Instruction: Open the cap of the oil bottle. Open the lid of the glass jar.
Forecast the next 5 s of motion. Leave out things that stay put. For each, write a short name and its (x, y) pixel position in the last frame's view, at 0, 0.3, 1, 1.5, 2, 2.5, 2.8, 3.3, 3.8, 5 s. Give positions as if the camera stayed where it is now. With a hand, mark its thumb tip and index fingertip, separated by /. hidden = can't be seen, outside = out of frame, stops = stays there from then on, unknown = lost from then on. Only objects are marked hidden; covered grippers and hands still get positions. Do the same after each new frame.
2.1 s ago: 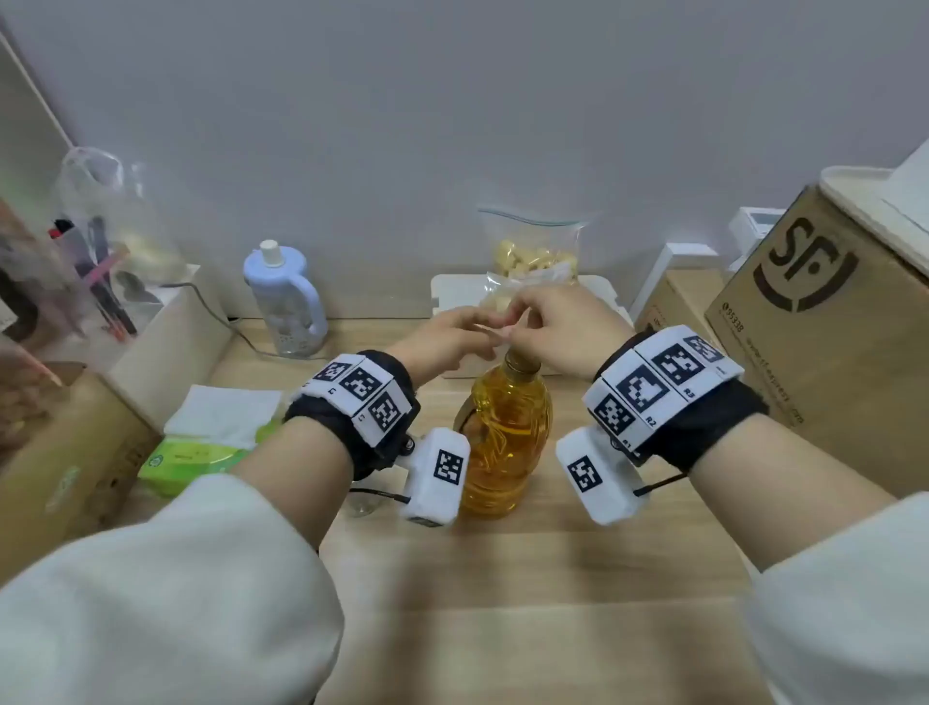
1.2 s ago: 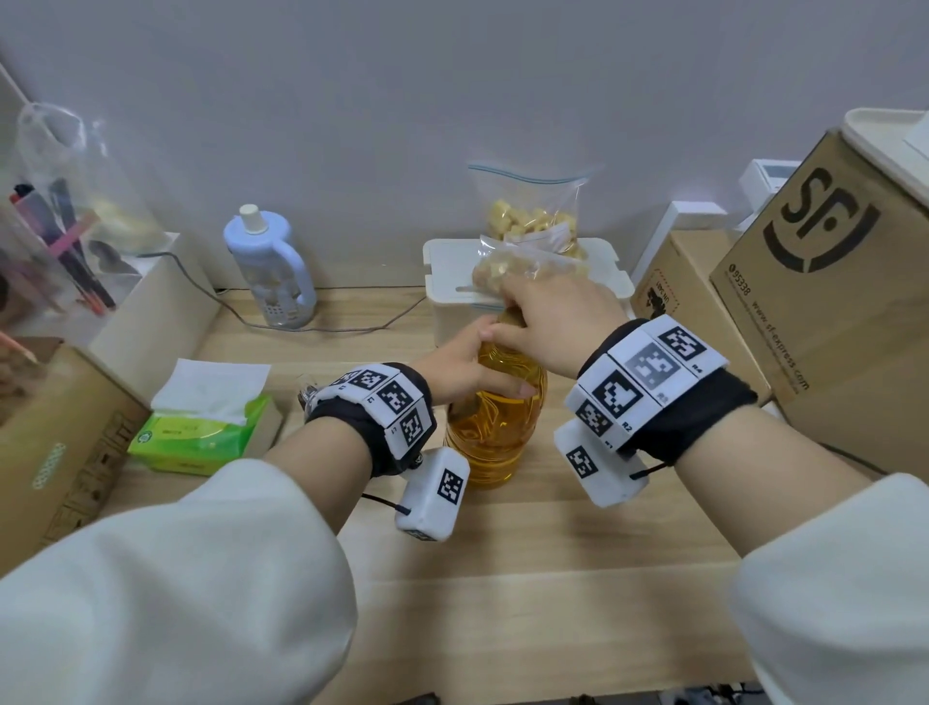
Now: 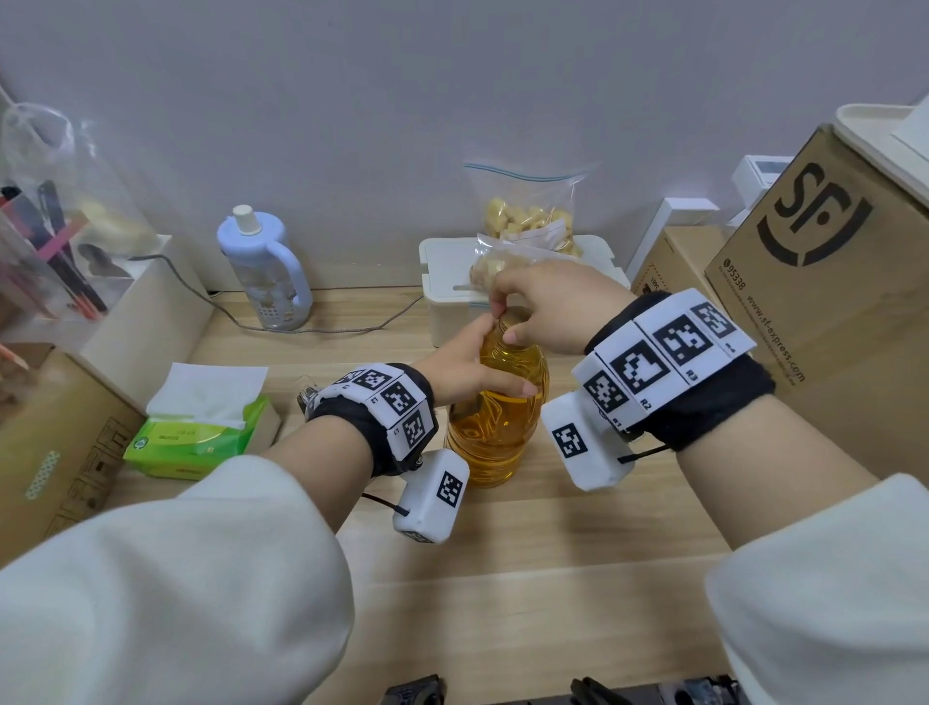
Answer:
large plastic oil bottle: (496, 407) (495, 406) (495, 407) (494, 407) (496, 408) (496, 408) (496, 406) (500, 402) (504, 401) (491, 380)
small gold bottle cap: (515, 315) (516, 314) (513, 315) (512, 316) (512, 316) (511, 315) (518, 292) (538, 407) (550, 476) hidden
left hand: (534, 389)/(525, 320) (528, 387)/(523, 322) (544, 390)/(532, 330) (535, 388)/(520, 320) (540, 388)/(524, 327) (533, 390)/(520, 327) (538, 390)/(519, 323) (530, 389)/(516, 324) (529, 383)/(512, 327) (263, 424)/(249, 395)
right hand: (503, 330)/(490, 312) (516, 331)/(486, 299) (484, 334)/(480, 294) (502, 339)/(491, 306) (494, 330)/(494, 304) (500, 319)/(506, 307) (503, 298)/(504, 284) (559, 313)/(579, 317) (540, 487)/(549, 465) (346, 446)/(353, 430)

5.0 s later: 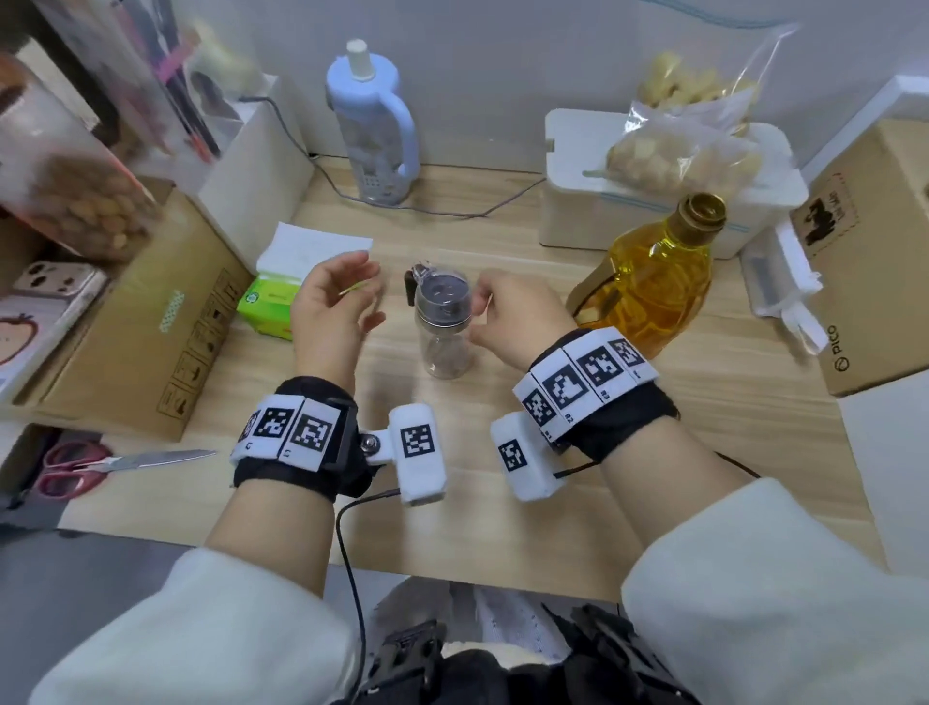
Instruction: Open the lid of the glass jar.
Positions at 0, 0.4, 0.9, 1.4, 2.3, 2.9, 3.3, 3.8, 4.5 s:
clear glass jar: (446, 342) (434, 340) (429, 347) (430, 369) (427, 358) (426, 357) (418, 349) (417, 339) (423, 357)
metal-rimmed jar lid with black handle: (441, 294) (434, 290) (426, 303) (433, 313) (456, 313) (450, 316) (462, 303) (476, 285) (460, 282)
left hand: (378, 293)/(369, 259) (467, 360)/(441, 306) (464, 373)/(458, 352) (442, 415)/(452, 370) (441, 402)/(432, 337) (443, 400)/(423, 333) (410, 384)/(385, 322) (351, 324)/(405, 331) (407, 387)/(439, 335)
right hand: (460, 332)/(470, 315) (413, 312)/(450, 279) (403, 331)/(440, 303) (422, 356)/(420, 304) (418, 343)/(407, 279) (410, 286)/(456, 234) (426, 282)/(468, 245) (449, 255)/(488, 225) (435, 247)/(470, 225)

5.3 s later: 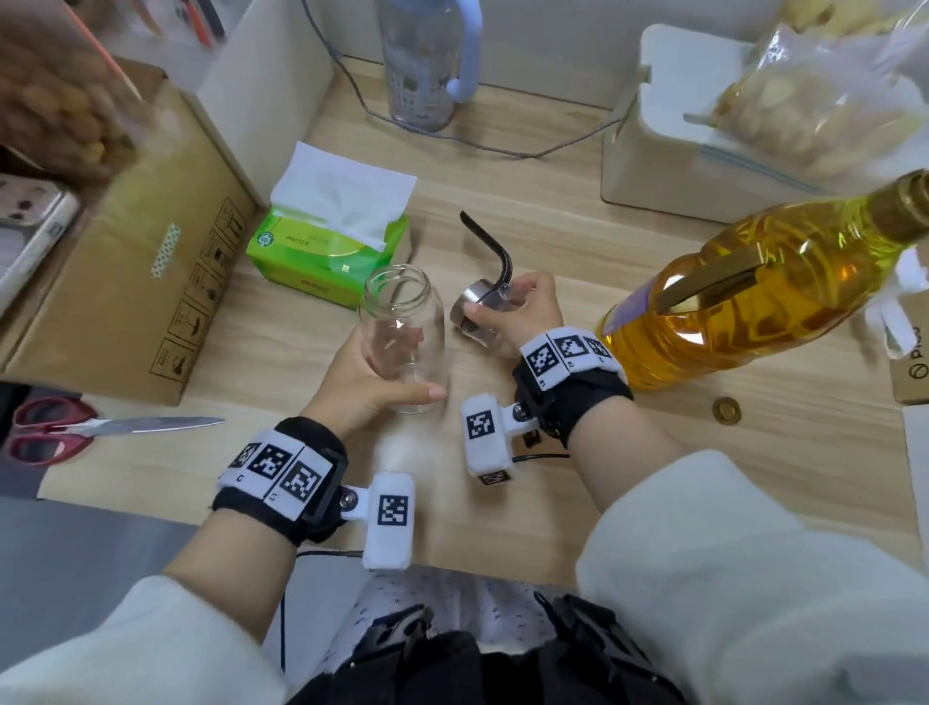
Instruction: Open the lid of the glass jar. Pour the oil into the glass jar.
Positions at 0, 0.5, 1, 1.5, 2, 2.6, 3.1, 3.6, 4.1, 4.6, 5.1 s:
large plastic oil bottle: (755, 288) (755, 288) (785, 280) (779, 283) (784, 348) (812, 393) (770, 412) (755, 445) (777, 440) (787, 440) (789, 442)
clear glass jar: (402, 337) (495, 357) (536, 342) (550, 337) (580, 339) (622, 296) (597, 335) (591, 350) (600, 352) stops
metal-rimmed jar lid with black handle: (485, 305) (528, 288) stops
left hand: (440, 400)/(419, 327) (514, 423)/(505, 346) (566, 402)/(531, 326) (570, 389)/(547, 308) (632, 386)/(577, 303) (644, 361)/(624, 254) (617, 392)/(603, 301) (611, 405)/(591, 319) (618, 406)/(606, 317) stops
right hand: (451, 304)/(501, 279) (550, 328)/(558, 303) (657, 306)/(693, 269) (670, 318)/(692, 263) (841, 361)/(766, 370) (819, 336)/(874, 387) (733, 372)/(772, 407) (708, 413)/(764, 444) (718, 406)/(807, 441) (721, 410)/(815, 446) (718, 413)/(819, 446)

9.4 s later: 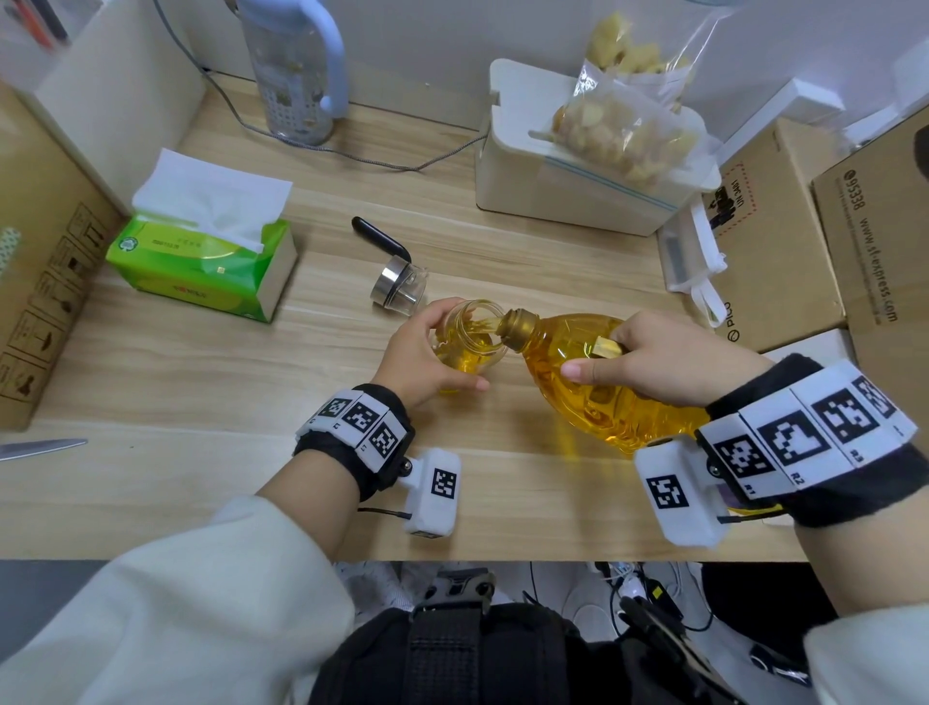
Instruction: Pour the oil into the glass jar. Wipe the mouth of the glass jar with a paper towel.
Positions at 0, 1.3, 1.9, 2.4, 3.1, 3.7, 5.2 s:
large plastic oil bottle: (611, 381) (617, 380) (612, 376) (607, 347) (586, 230) stops
clear glass jar: (470, 337) (470, 338) (473, 328) (477, 294) (432, 328) (434, 332) (422, 357)
white paper towel: (212, 196) (212, 196) (212, 196) (212, 196) (212, 196) (212, 196) (176, 233)
left hand: (487, 383)/(468, 306) (486, 387)/(467, 309) (491, 376)/(472, 297) (506, 348)/(481, 264) (460, 372)/(433, 291) (455, 381)/(431, 294) unknown
right hand: (555, 367)/(631, 376) (559, 366)/(640, 372) (560, 359)/(639, 370) (588, 299)/(644, 333) (595, 200)/(610, 247) (548, 288)/(578, 317) (214, 180)/(217, 192)

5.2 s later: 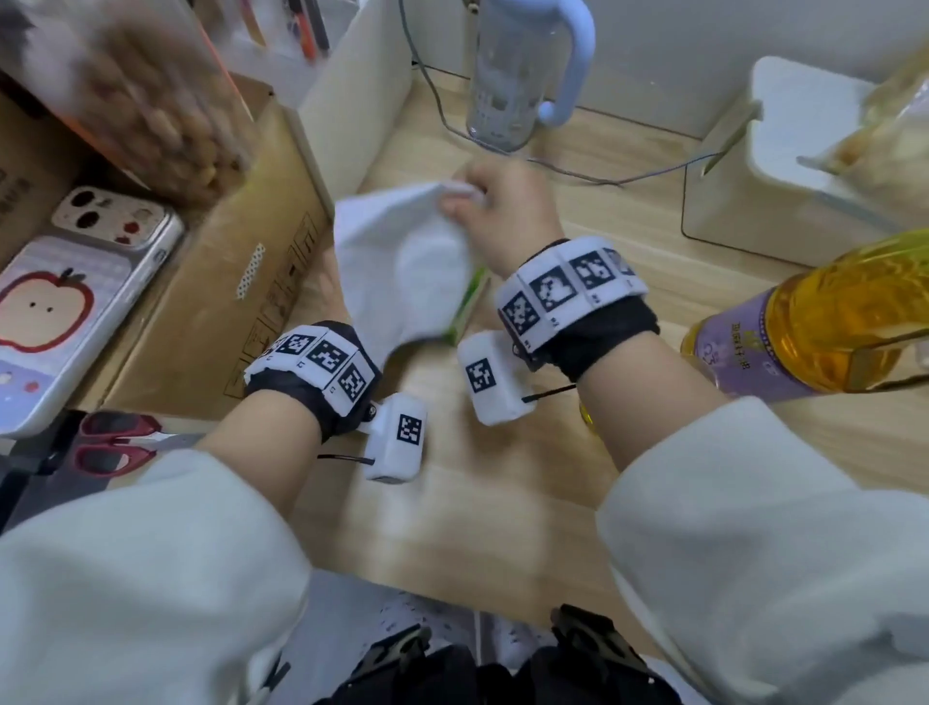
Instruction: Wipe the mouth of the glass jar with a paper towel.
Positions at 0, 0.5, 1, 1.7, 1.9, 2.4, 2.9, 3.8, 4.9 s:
clear glass jar: (588, 416) (588, 416) (588, 416) (620, 370) (632, 374) (645, 389) (658, 386) (658, 402) (632, 418)
white paper towel: (404, 265) (568, 230) (746, 311) (785, 439) (732, 445) (761, 416) (773, 422) (774, 398) (674, 398)
right hand: (446, 208)/(446, 222) (603, 238)/(630, 231) (719, 337)/(700, 292) (793, 444)/(795, 411) (743, 433)/(721, 417) (725, 401)/(784, 374) (733, 403)/(794, 383) (732, 391)/(784, 342) (674, 387)/(656, 345)

